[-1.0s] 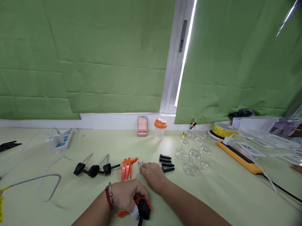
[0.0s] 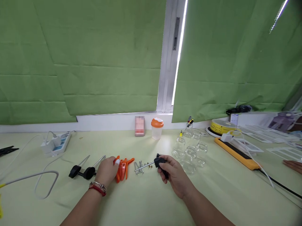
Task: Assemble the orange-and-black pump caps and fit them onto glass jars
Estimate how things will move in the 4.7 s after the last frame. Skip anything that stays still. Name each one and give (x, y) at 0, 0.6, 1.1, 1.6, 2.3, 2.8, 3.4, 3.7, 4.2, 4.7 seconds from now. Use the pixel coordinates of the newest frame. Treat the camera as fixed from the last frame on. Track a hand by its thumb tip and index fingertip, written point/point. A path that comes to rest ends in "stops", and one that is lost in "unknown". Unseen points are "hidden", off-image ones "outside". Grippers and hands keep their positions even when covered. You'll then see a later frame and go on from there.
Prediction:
black pump cap with metal tube: (159, 163) (155, 169) (148, 176) (108, 151) (87, 161) (88, 162) stops
left hand: (118, 160)/(119, 166) (118, 157)/(118, 158) (148, 188)/(152, 163) (108, 154)/(111, 144) (87, 164)/(89, 159) unknown
right hand: (161, 163)/(160, 159) (156, 174)/(155, 164) (147, 184)/(146, 168) (153, 178)/(151, 162) (152, 197)/(148, 190) (151, 198)/(147, 189) outside/(143, 185) outside/(143, 189) unknown

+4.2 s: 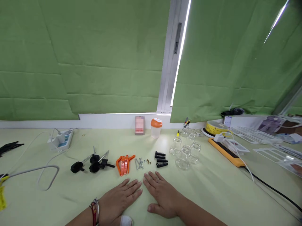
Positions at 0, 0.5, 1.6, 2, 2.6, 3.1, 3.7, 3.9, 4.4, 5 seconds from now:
black pump cap with metal tube: (104, 164) (104, 164) (116, 162) (135, 177) stops
small brass fitting: hidden hidden (154, 159) (158, 170) hidden hidden hidden hidden hidden (155, 170)

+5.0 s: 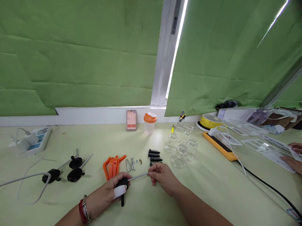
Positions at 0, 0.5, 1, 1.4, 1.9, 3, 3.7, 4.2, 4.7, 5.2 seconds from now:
left hand: (127, 185)/(132, 180) (126, 181)/(131, 176) (125, 181)/(131, 177) (125, 180)/(131, 177) (125, 178)/(130, 176) stops
right hand: (148, 173)/(150, 172) (149, 173)/(150, 172) (148, 172)/(151, 175) (147, 169)/(151, 179) (148, 172)/(149, 173) (148, 171)/(149, 176) (148, 171)/(149, 174) stops

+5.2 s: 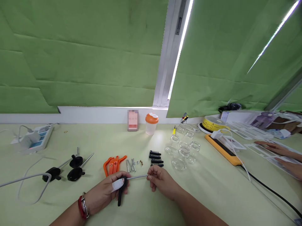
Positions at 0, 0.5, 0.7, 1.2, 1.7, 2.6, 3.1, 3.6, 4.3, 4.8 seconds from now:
black pump cap with metal tube: (123, 183) (122, 183) (122, 183) (122, 183) (122, 183) (122, 183) (122, 183) (122, 183) (121, 186) (102, 167)
small brass fitting: hidden hidden hidden hidden hidden hidden hidden hidden (147, 177) (117, 152)
left hand: (125, 179)/(130, 177) (125, 179)/(130, 178) (125, 179)/(130, 177) (125, 179)/(130, 178) (125, 179)/(130, 178) (126, 179)/(130, 178) (125, 180)/(130, 179) (125, 180)/(130, 178) (128, 194)/(132, 182) (108, 168)/(107, 159)

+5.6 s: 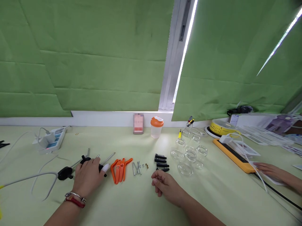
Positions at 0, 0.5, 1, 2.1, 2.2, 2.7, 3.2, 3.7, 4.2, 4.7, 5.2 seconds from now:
black pump cap with metal tube: (88, 171) (89, 171) (87, 166) (125, 191) (125, 191) (126, 190) (129, 187) stops
small brass fitting: hidden hidden hidden (146, 165) (147, 165) (156, 181) stops
left hand: (105, 163)/(101, 163) (88, 172)/(92, 165) (88, 167)/(90, 164) (130, 198)/(133, 193) (130, 197)/(133, 193) (133, 195)/(135, 192) (135, 192)/(137, 190) stops
right hand: (153, 180)/(153, 181) (153, 181)/(153, 181) (153, 181)/(153, 181) (148, 167)/(149, 168) (148, 166)/(149, 169) (157, 180)/(157, 179) (155, 182)/(157, 180) (155, 181)/(156, 180) stops

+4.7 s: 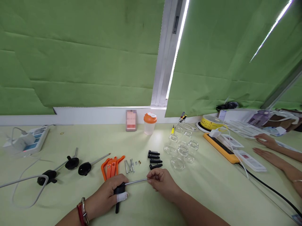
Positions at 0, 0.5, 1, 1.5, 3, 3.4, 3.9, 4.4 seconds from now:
right hand: (148, 181)/(148, 179) (149, 181)/(148, 180) (148, 178)/(149, 183) (149, 177)/(151, 184) (147, 179)/(148, 184) (148, 177)/(149, 186) (148, 177)/(148, 176) (149, 177)/(150, 180)

